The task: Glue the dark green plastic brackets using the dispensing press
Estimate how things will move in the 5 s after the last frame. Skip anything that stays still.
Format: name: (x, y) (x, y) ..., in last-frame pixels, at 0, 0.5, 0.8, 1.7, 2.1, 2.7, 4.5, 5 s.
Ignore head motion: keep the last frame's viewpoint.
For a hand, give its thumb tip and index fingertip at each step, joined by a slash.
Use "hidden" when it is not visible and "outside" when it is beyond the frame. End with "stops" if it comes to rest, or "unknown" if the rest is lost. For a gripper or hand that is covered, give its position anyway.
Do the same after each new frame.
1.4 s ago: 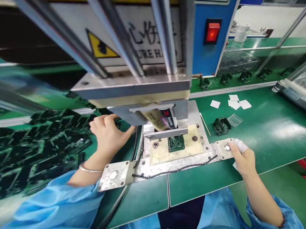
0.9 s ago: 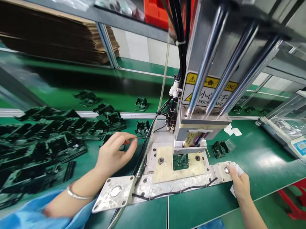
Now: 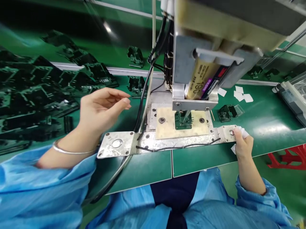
left hand: (131, 102)/(129, 97) (141, 111)/(139, 105) (146, 113)/(142, 107) (147, 114)/(145, 109) stops

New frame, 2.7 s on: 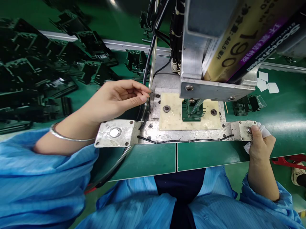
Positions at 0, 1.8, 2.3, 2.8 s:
white wiping cloth: (262, 133) hidden hidden (208, 183)

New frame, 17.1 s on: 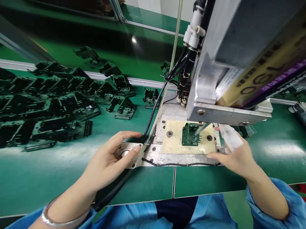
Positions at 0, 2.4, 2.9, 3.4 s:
white wiping cloth: (230, 137) hidden hidden (268, 157)
dark green plastic bracket: (151, 97) (145, 97) (135, 92) (184, 156)
left hand: (137, 146)/(138, 137) (149, 107)/(146, 81) (143, 98)/(139, 87) (189, 166)/(187, 142)

